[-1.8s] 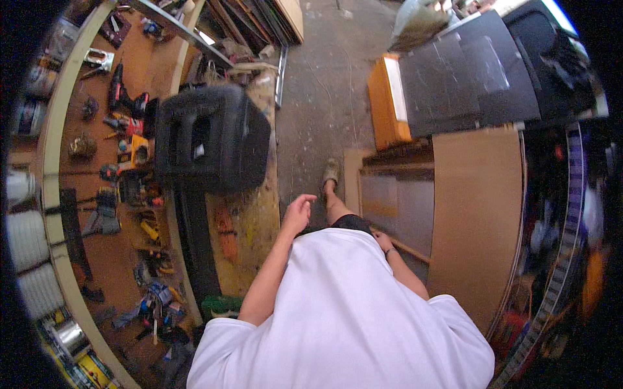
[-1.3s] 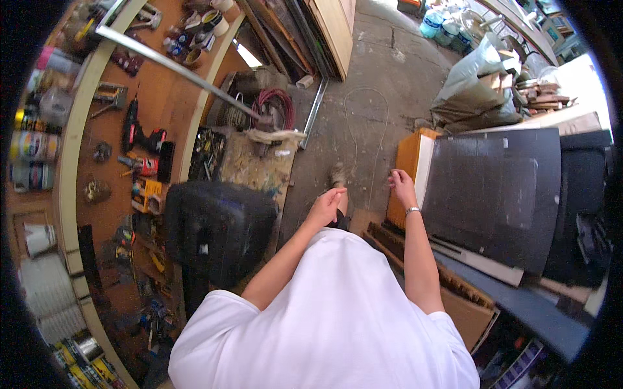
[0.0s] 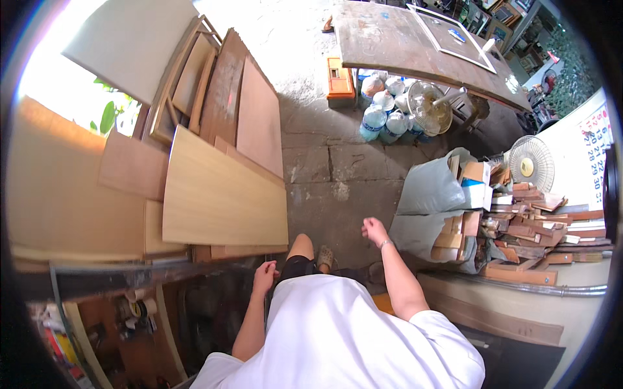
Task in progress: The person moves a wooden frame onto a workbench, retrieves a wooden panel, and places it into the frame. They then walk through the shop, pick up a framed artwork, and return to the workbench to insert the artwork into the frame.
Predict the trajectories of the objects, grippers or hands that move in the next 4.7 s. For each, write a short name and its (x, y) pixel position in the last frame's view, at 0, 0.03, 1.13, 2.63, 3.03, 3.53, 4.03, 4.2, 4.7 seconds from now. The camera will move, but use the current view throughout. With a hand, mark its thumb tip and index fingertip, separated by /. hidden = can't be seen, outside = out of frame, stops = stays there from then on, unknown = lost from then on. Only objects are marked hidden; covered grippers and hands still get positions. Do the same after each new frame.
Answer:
large gold picture frame with wooden back: hidden hidden outside outside outside (416, 11) (443, 14) (445, 1) outside
left hand: (275, 264)/(277, 262) (274, 259)/(276, 257) (274, 53)/(278, 55) outside outside (366, 1)/(366, 9) (385, 10)/(384, 16) outside outside
right hand: (365, 221)/(363, 224) (366, 209)/(365, 212) (388, 13)/(388, 17) (379, 36)/(381, 44) (418, 52)/(422, 67) (438, 45)/(448, 63) (445, 7)/(456, 20) outside/(462, 5) (433, 3)/(447, 4)

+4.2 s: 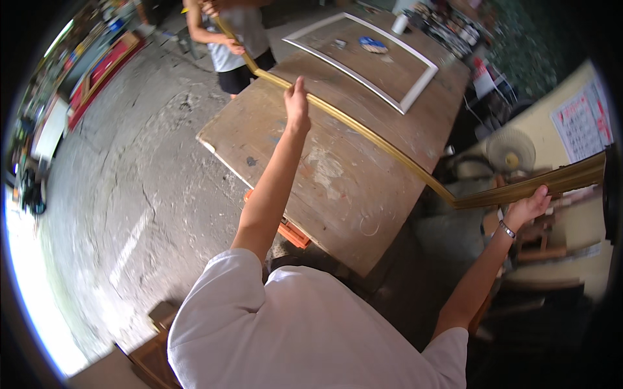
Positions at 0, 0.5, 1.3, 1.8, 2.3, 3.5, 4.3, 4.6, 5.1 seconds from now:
large gold picture frame with wooden back: (438, 63) (385, 52) (325, 164) (329, 157) (324, 151) stops
left hand: (301, 78)/(300, 83) (187, 117)/(243, 57) (303, 231)/(297, 225) (322, 229)/(315, 232) (276, 306)/(281, 310) (179, 246)/(184, 250) (128, 180)/(131, 181) (141, 126)/(142, 129) (185, 101)/(188, 106)
right hand: (545, 188)/(545, 178) (479, 137)/(494, 123) (423, 216)/(422, 216) (428, 211)/(425, 208) (395, 304)/(394, 300) (272, 251)/(276, 253) (202, 208)/(206, 212) (196, 198)/(195, 200) (204, 165)/(200, 170)

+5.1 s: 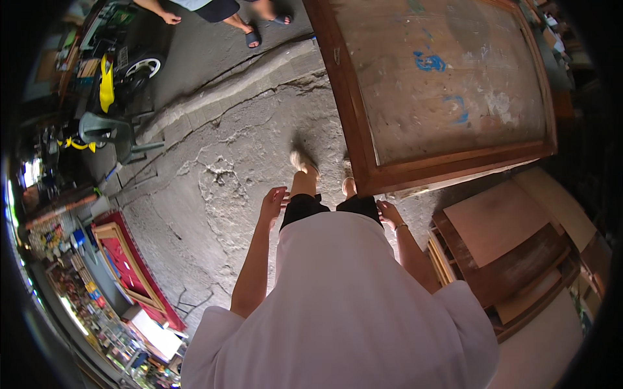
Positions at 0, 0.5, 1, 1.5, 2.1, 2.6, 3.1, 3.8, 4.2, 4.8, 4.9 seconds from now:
small pale tape scrap: hidden (338, 56) (338, 56) (343, 56) (355, 80) (344, 176) hidden hidden hidden hidden hidden
left hand: (283, 189)/(286, 188) (286, 76)/(292, 82) (329, 43)/(330, 53) (329, 52)/(321, 61) (328, 56)/(323, 67) (318, 85)/(315, 88) (353, 119)/(362, 111) (321, 50)/(321, 60) (331, 63)/(328, 69) (372, 94)/(368, 100) (408, 148)/(404, 148)
right hand: (376, 200)/(373, 207) (343, 208)/(345, 219) (338, 60)/(340, 51) (337, 64)/(340, 64) (358, 85)/(361, 80) (345, 185)/(348, 185) (320, 220)/(314, 221) (349, 226)/(343, 229) (309, 231)/(307, 232) (333, 257)/(325, 258) (352, 263)/(346, 264)

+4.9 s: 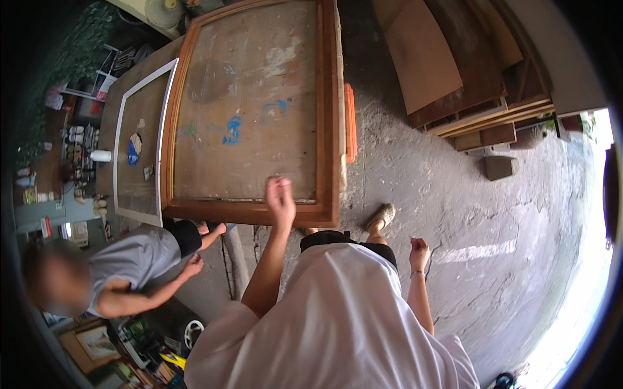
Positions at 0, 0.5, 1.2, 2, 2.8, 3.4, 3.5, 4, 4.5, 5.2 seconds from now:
small pale tape scrap: hidden (442, 174) (432, 61) outside hidden hidden hidden hidden hidden hidden
left hand: (285, 181)/(287, 183) (443, 181)/(442, 178) (427, 60)/(431, 65) outside outside outside outside outside outside outside
right hand: (416, 238)/(415, 244) (450, 177)/(447, 173) (435, 61)/(433, 56) outside outside outside outside outside outside outside

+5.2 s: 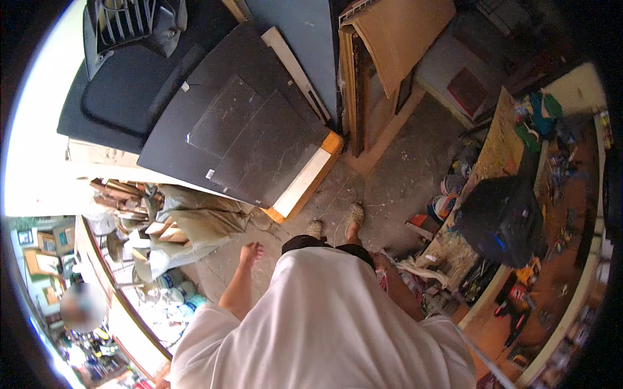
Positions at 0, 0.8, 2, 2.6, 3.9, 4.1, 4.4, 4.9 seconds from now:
left hand: (258, 242)/(262, 246) (300, 274)/(303, 278) (251, 263)/(256, 264) (276, 298)/(283, 296) (257, 333)/(262, 329) (245, 338)/(250, 335) (223, 362)/(227, 361) (174, 362)/(171, 363)
right hand: (366, 258)/(368, 256) (375, 208)/(377, 211) (313, 209)/(319, 210) (292, 217)/(300, 215) (172, 325)/(173, 323) (162, 349)/(162, 349) (169, 357)/(170, 358) (164, 353)/(164, 354)

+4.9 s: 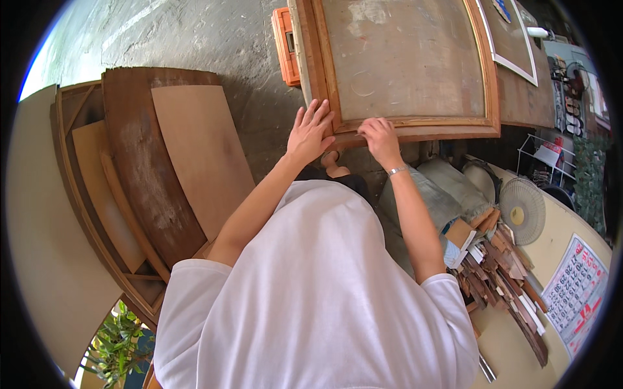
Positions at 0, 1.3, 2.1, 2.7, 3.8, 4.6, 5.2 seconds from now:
short tan tape strip: hidden hidden (316, 131) (343, 130) (348, 137) (342, 139) (355, 145)
left hand: (334, 138)/(334, 114) (397, 124)/(396, 122) (310, 142)/(307, 141) (336, 139)/(333, 138) (342, 144)/(336, 142) (335, 148)/(330, 147) (349, 152)/(344, 150)
right hand: (368, 133)/(367, 132) (484, 217)/(487, 216) (410, 123)/(409, 123) (406, 119)/(407, 119) (424, 121)/(419, 116) (465, 124)/(465, 124) (424, 121)/(422, 120)

